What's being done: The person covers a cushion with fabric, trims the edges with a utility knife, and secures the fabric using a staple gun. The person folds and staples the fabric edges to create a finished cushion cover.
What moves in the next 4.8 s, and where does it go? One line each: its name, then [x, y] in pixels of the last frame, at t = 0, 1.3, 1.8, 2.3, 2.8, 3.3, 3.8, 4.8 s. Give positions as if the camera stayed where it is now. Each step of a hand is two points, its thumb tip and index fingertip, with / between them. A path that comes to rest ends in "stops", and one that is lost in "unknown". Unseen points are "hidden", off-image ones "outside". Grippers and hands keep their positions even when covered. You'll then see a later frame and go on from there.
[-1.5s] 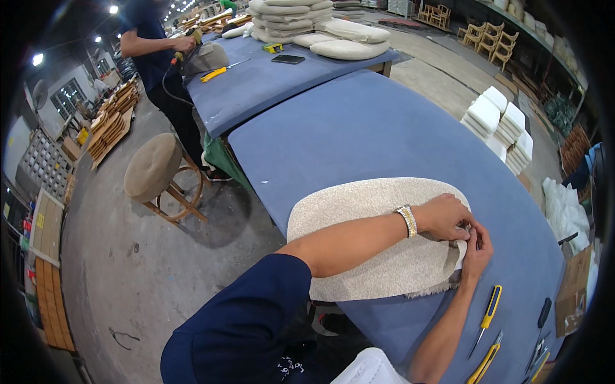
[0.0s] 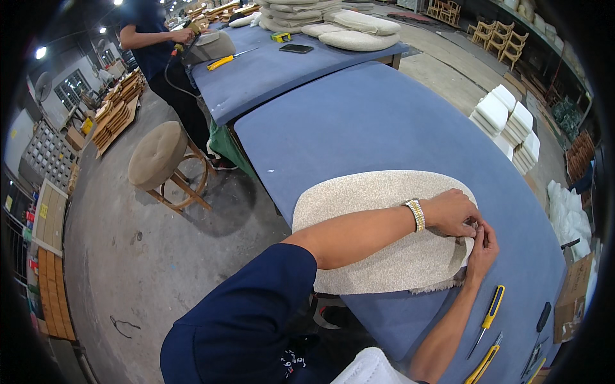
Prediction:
cream fabric-covered cushion: [382, 233] [382, 233] [381, 233] [381, 233] [380, 232] [380, 232] [394, 228] [392, 220]
left hand: [471, 236]/[478, 226] [478, 237]/[485, 226] [473, 240]/[485, 225] [471, 241]/[483, 226] [471, 240]/[484, 223] [470, 241]/[484, 220] [466, 234]/[480, 214] [467, 196]/[471, 187]
right hand: [480, 228]/[478, 221] [480, 228]/[478, 223] [480, 228]/[480, 222] [478, 227]/[478, 226] [479, 228]/[481, 226] [479, 230]/[483, 224] [471, 223]/[476, 219] [512, 294]/[517, 290]

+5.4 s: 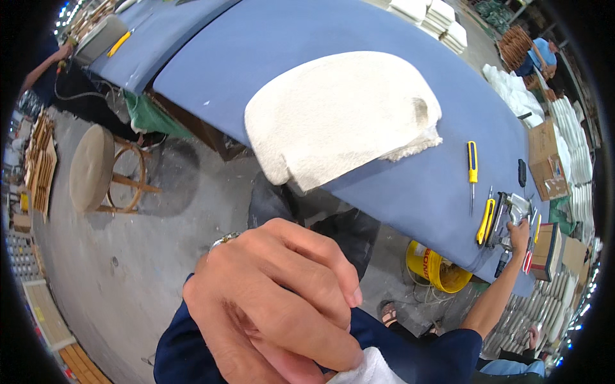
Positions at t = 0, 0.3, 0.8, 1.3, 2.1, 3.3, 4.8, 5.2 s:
cream fabric-covered cushion: [341, 115] [341, 115] [341, 115] [341, 115] [334, 116] [354, 95] [338, 118] [337, 123]
silver pneumatic staple gun: [511, 219] [513, 198] [455, 188] [491, 185] [485, 177] stops
yellow utility knife: [486, 219] [486, 219] [486, 219] [486, 219] [511, 228] [510, 237] stops
left hand: outside outside [293, 363]/[320, 334] [245, 173]/[250, 151] [259, 148]/[268, 125] [306, 162]/[291, 116] [297, 190]/[296, 155] [285, 180]/[290, 147]
right hand: [510, 222]/[519, 218] [511, 202]/[518, 192] [463, 187]/[462, 186] [489, 176]/[489, 183] [501, 181]/[505, 169] [323, 128]/[321, 163] [305, 178]/[299, 197] [303, 179]/[292, 186]

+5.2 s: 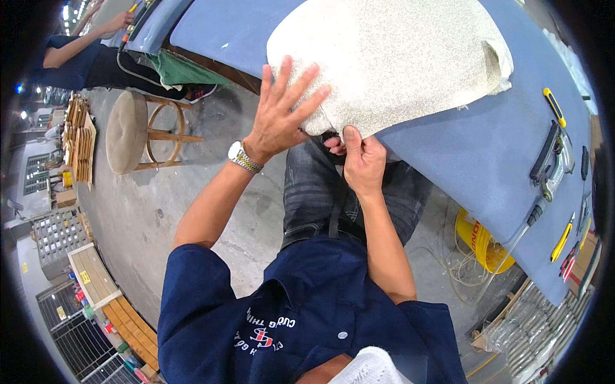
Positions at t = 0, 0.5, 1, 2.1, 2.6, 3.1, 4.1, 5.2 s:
cream fabric-covered cushion: [389, 62] outside outside outside outside [410, 2] [403, 26] [402, 27]
silver pneumatic staple gun: [554, 161] [554, 161] [554, 161] [554, 161] [554, 161] [554, 161] [494, 175] [424, 142]
left hand: [326, 126]/[328, 87] [350, 52]/[308, 18] [336, 48]/[293, 9] [329, 49]/[302, 9] [333, 39]/[297, 8] [319, 39]/[291, 7] [353, 74]/[324, 27] [345, 93]/[328, 30]
right hand: [347, 126]/[335, 133] outside/[360, 30] outside/[350, 15] [340, 23]/[329, 39] [342, 38]/[324, 44] [389, 69]/[383, 62] [474, 197]/[478, 171] [382, 171]/[392, 131]

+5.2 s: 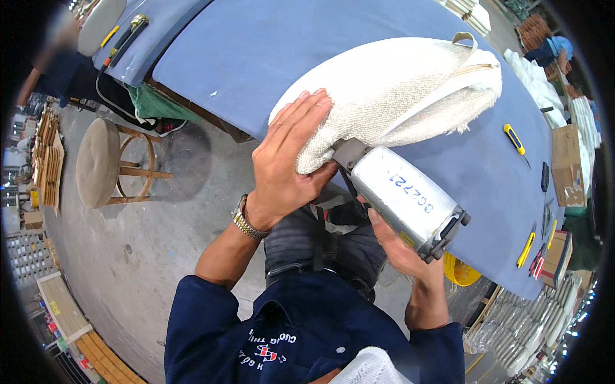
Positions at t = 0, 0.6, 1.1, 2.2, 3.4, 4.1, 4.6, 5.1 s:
cream fabric-covered cushion: [389, 96] [400, 94] [408, 79] [392, 100] [372, 100] [383, 150] [406, 154] [402, 146]
silver pneumatic staple gun: [399, 197] [376, 182] [368, 170] [370, 195] [503, 219] stops
left hand: [333, 157]/[329, 103] [312, 148]/[304, 97] [292, 125]/[306, 85] [310, 150]/[299, 99] [282, 157]/[290, 127] [284, 203]/[304, 146] [378, 185]/[435, 188] [341, 182]/[409, 160]
right hand: [366, 227]/[375, 194] [350, 206]/[363, 172] [338, 188]/[346, 163] [352, 213]/[361, 190] [455, 108]/[457, 115] [416, 213]/[416, 217] [427, 214]/[417, 220] [435, 203]/[426, 206]

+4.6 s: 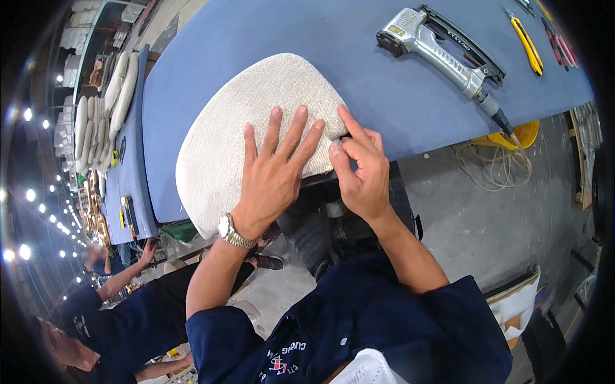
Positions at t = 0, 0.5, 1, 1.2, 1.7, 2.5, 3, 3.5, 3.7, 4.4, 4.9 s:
cream fabric-covered cushion: [258, 139] [253, 137] [253, 115] [246, 147] [237, 140] [253, 105] [249, 130] [252, 137] [255, 136] [258, 139] [263, 149]
silver pneumatic staple gun: [440, 50] [440, 50] [440, 50] [440, 50] [440, 50] [424, 44] [411, 17] [327, 38] [323, 33] [322, 54] [348, 70]
left hand: [289, 168]/[320, 122] [273, 189]/[269, 137] [234, 204]/[244, 121] [241, 211]/[246, 122] [273, 80]/[287, 68] [297, 87]/[282, 52] [318, 97]/[293, 54] [316, 115]/[299, 58] [311, 120]/[301, 57] [309, 124]/[296, 58] [320, 124]/[305, 66]
right hand: [333, 150]/[341, 160] [325, 136]/[330, 143] [303, 105]/[311, 120] [292, 88]/[302, 96] [279, 83]/[288, 95] [440, 83]/[445, 49] [411, 78]/[402, 28] [348, 113]/[343, 49] [350, 108]/[342, 47] [344, 112]/[340, 59] [369, 143]/[347, 71]

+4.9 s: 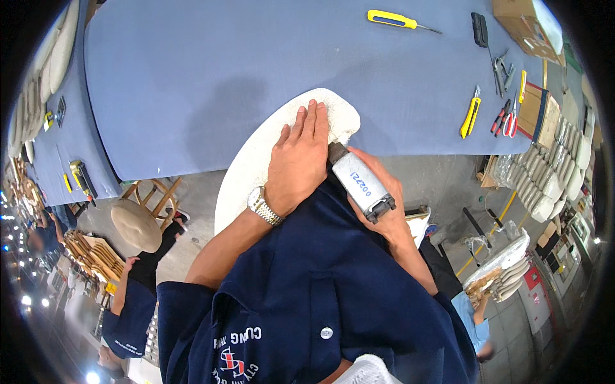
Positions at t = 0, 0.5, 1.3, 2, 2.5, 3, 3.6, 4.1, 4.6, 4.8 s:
cream fabric-covered cushion: [281, 161] [282, 168] [278, 174] [284, 166] [313, 149] [321, 138] stops
silver pneumatic staple gun: [361, 182] [357, 174] [366, 179] [354, 189] [392, 157] [390, 163] [386, 172] [383, 176] [379, 186] [378, 182]
left hand: [317, 148]/[318, 105] [315, 163]/[308, 106] [318, 152]/[306, 115] [308, 155]/[304, 120] [353, 131]/[368, 92] [347, 142]/[344, 93] [343, 145]/[346, 99] [339, 146]/[348, 98] [339, 152]/[348, 104] [343, 153]/[354, 102]
right hand: [351, 189]/[353, 149] [349, 176]/[351, 143] [349, 182]/[355, 149] [341, 195]/[341, 159] [377, 170]/[392, 137] [376, 168]/[390, 140] [375, 179]/[385, 147] [369, 183]/[379, 151] [366, 189]/[374, 158] [364, 185]/[374, 154]

